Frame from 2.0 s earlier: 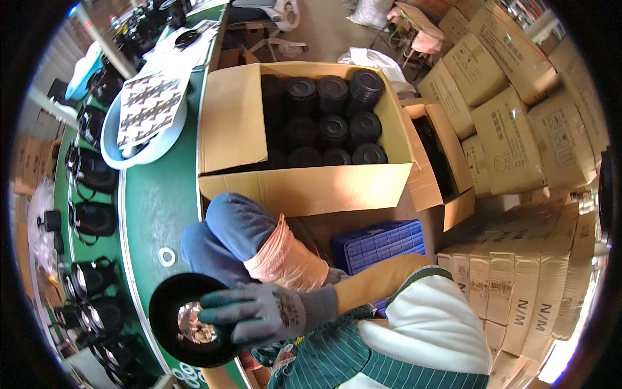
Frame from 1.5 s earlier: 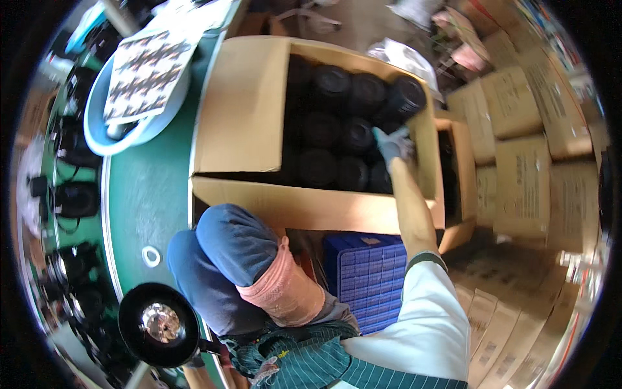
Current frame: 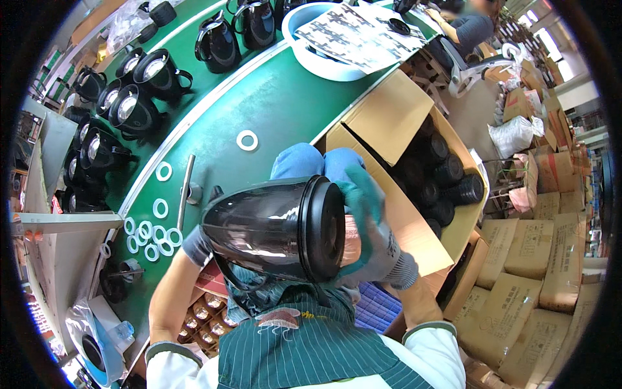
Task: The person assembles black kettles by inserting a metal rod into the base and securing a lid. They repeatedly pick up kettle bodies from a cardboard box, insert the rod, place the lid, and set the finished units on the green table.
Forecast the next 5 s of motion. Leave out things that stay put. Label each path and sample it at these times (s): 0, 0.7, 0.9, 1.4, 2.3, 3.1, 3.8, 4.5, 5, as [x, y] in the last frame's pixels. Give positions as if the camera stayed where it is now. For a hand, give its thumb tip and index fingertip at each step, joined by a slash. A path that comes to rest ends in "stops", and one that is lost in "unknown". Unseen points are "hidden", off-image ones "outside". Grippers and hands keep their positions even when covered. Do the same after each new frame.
black kettle body: [260, 230] [270, 211] [269, 214] [257, 220] [228, 237] [273, 206] [241, 202] [346, 209] [305, 249]
round black base cap: [325, 230] [330, 211] [328, 223] [325, 234] [256, 260] [343, 196] [294, 203] [361, 171] [318, 216]
metal T-handle socket wrench: [187, 194] [187, 194] [187, 194] [187, 194] [187, 194] [187, 194] [187, 194] [187, 194] [230, 173]
left hand: [243, 220]/[260, 195] [242, 216]/[231, 180] [236, 205]/[240, 185] [246, 216]/[261, 202] [231, 224]/[250, 212] [226, 195]/[224, 172] [210, 206]/[218, 184] [283, 247]/[287, 221] [228, 191]/[222, 171]
right hand: [320, 281]/[326, 204] [331, 211]/[345, 154] [309, 253]/[331, 170] [298, 292]/[302, 213] [264, 325]/[233, 296] [322, 190]/[319, 158] [309, 263]/[308, 167] [392, 178]/[358, 160] [347, 190]/[321, 181]

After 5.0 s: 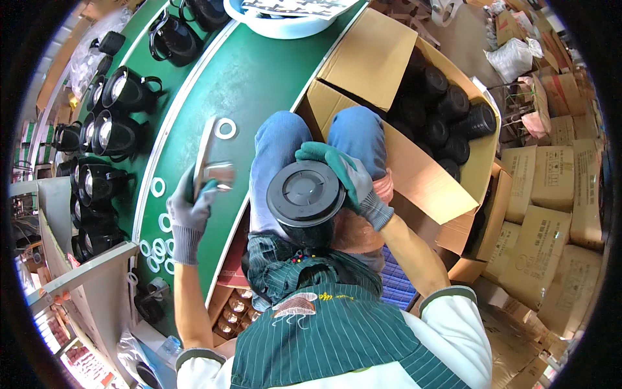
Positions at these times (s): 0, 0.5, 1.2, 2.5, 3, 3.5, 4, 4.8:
black kettle body: [309, 226] [314, 240] [314, 240] [241, 98] [190, 46] [184, 29] stops
black kettle body: [129, 92] [129, 92] [129, 92] [129, 92] [129, 92] [138, 79] [245, 149] [235, 198]
round black base cap: [305, 192] [299, 213] [299, 213] [255, 63] hidden hidden hidden hidden
metal T-handle socket wrench: [206, 171] [304, 184] [303, 207] [174, 195] stops
left hand: [214, 188]/[204, 169] [324, 219]/[283, 177] [344, 149]/[357, 142] [227, 152]/[200, 125] [177, 57]/[161, 44] [137, 100]/[132, 88] [182, 194]/[170, 171] [243, 187]/[241, 171]
right hand: [336, 151]/[306, 148] [297, 130]/[278, 129] [320, 298]/[318, 289] [281, 53]/[259, 69] [203, 41]/[189, 57] [163, 85]/[160, 47] [288, 220]/[301, 182] [382, 138]/[413, 127]

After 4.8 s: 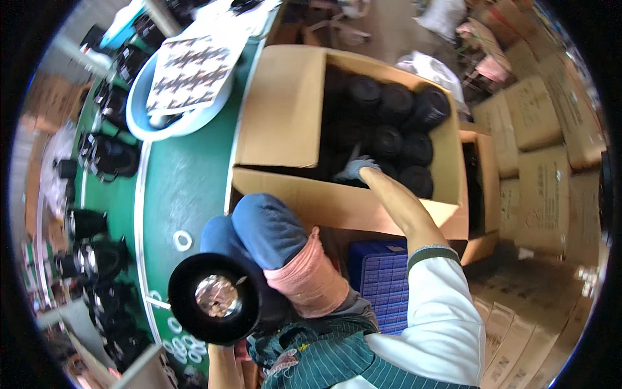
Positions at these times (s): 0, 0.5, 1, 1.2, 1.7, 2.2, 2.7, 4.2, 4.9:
black kettle body: [216, 298] [250, 286] [238, 317] [230, 323] [229, 315] [216, 323] [205, 332] [275, 315] [281, 322]
round black base cap: hidden [312, 186] [269, 317] [264, 318] [272, 304] [244, 322] [224, 339] [264, 283] [266, 296]
metal T-handle socket wrench: [163, 305] [163, 305] [163, 305] [163, 305] [163, 305] [163, 305] [163, 305] [181, 312] [231, 310]
left hand: [216, 290]/[211, 273] [231, 290]/[233, 269] [218, 304]/[229, 292] [212, 315]/[211, 301] [200, 310]/[200, 294] [201, 325]/[185, 308] [189, 328]/[177, 311] [193, 327]/[179, 286] [267, 303]/[229, 287]
right hand: [334, 176]/[362, 148] [311, 233]/[308, 146] [300, 362]/[236, 309] [284, 361]/[233, 294] [260, 324]/[233, 278] [252, 349]/[206, 302] [247, 377]/[179, 333] [283, 312]/[247, 258] [255, 254]/[234, 251]

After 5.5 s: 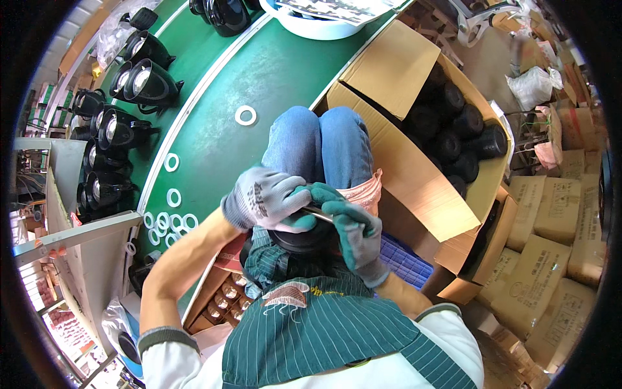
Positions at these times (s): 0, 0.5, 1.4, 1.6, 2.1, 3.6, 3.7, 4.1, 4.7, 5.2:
black kettle body: [303, 248] [301, 229] [195, 37] [204, 29] stops
black kettle body: [148, 51] [148, 51] [148, 51] [148, 51] [145, 21] [256, 196] [253, 198] [274, 200] [282, 189] [272, 213]
round black base cap: [301, 226] [306, 202] hidden hidden hidden hidden hidden hidden hidden hidden
round black base cap: hidden hidden hidden hidden hidden hidden hidden hidden [358, 175] [331, 215]
metal T-handle socket wrench: [309, 211] [197, 169] stops
left hand: [310, 221]/[303, 193] [211, 170]/[195, 163] [201, 45]/[185, 32] [196, 22]/[183, 18] [137, 35]/[136, 28] [238, 174]/[238, 162] [243, 179]/[242, 167] [258, 194]/[258, 181] [253, 186]/[272, 174] [256, 197]/[280, 193]
right hand: [346, 217]/[327, 202] [313, 245]/[321, 187] [300, 73]/[272, 82] [305, 73]/[276, 83] [299, 75]/[271, 83] [435, 134]/[434, 127] [424, 147]/[442, 144] [397, 157]/[429, 141] [360, 225]/[359, 133] [338, 262]/[337, 166]

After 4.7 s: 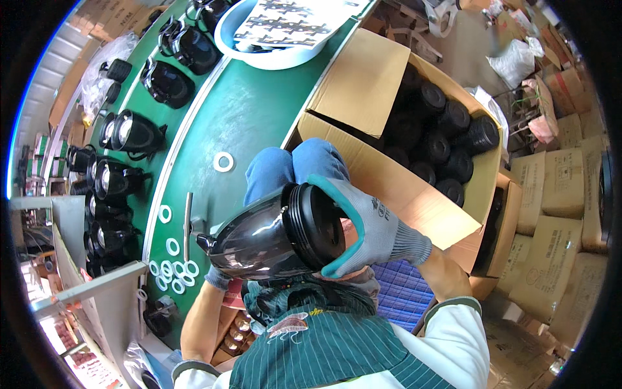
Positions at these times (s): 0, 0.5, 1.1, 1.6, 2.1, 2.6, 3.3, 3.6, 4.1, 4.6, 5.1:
black kettle body: [260, 238] [252, 266] [251, 252] [245, 254] [239, 242] [231, 243] [239, 236] [275, 224] [294, 263] [294, 274] [294, 274]
round black base cap: [319, 226] [305, 262] [318, 234] [306, 251] [293, 235] [278, 238] [288, 221] [320, 173] [295, 232] [295, 261] [295, 261]
metal T-handle socket wrench: [190, 227] [190, 227] [190, 227] [190, 227] [190, 227] [190, 227] [190, 227] [190, 227] [188, 226] [274, 225] [290, 250]
left hand: [237, 236]/[253, 221] [237, 251]/[259, 242] [213, 252]/[207, 233] [220, 246]/[221, 229] [207, 241]/[208, 226] [170, 235]/[200, 218] [191, 238]/[201, 214] [245, 243]/[219, 223] [195, 227]/[184, 221] [279, 250]/[256, 215] [271, 257]/[267, 239]
right hand: [328, 274]/[315, 180] [311, 311]/[285, 230] [302, 263]/[292, 210] [310, 310]/[282, 210] [280, 257]/[256, 216] [267, 292]/[246, 201] [285, 275]/[270, 197] [325, 181]/[297, 159] [304, 263]/[280, 198] [327, 165]/[290, 161] [314, 219]/[291, 213]

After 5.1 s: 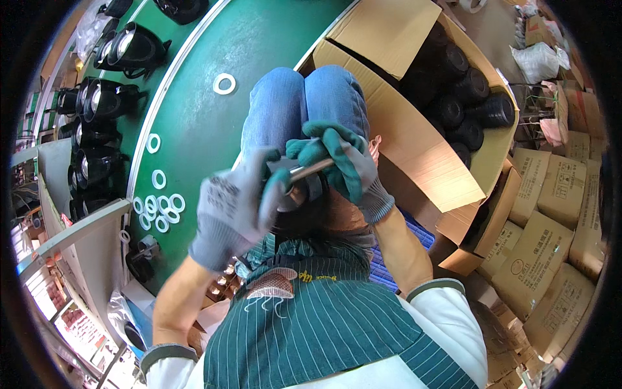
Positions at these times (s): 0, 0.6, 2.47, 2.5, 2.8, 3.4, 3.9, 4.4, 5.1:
black kettle body: [299, 214] [299, 214] [208, 16] [203, 13] outside stops
black kettle body: [136, 49] [136, 49] [136, 49] [136, 49] [136, 49] [137, 44] [213, 100] [300, 127] [221, 143]
metal T-handle socket wrench: [296, 177] [285, 166] hidden hidden [170, 161] [170, 161] [170, 161] [170, 161] hidden
left hand: [277, 179]/[273, 158] [314, 134]/[329, 120] [200, 42]/[179, 21] [199, 33]/[181, 12] outside [148, 49]/[137, 37] [163, 161]/[158, 125] [247, 140]/[225, 107] [226, 118]/[238, 110]
right hand: [333, 140]/[305, 132] [319, 277]/[325, 254] [272, 26]/[262, 42] [273, 30]/[261, 44] [299, 38]/[279, 40] [270, 50]/[252, 48] [254, 149]/[212, 90] [364, 186]/[407, 111] [440, 109]/[472, 106]

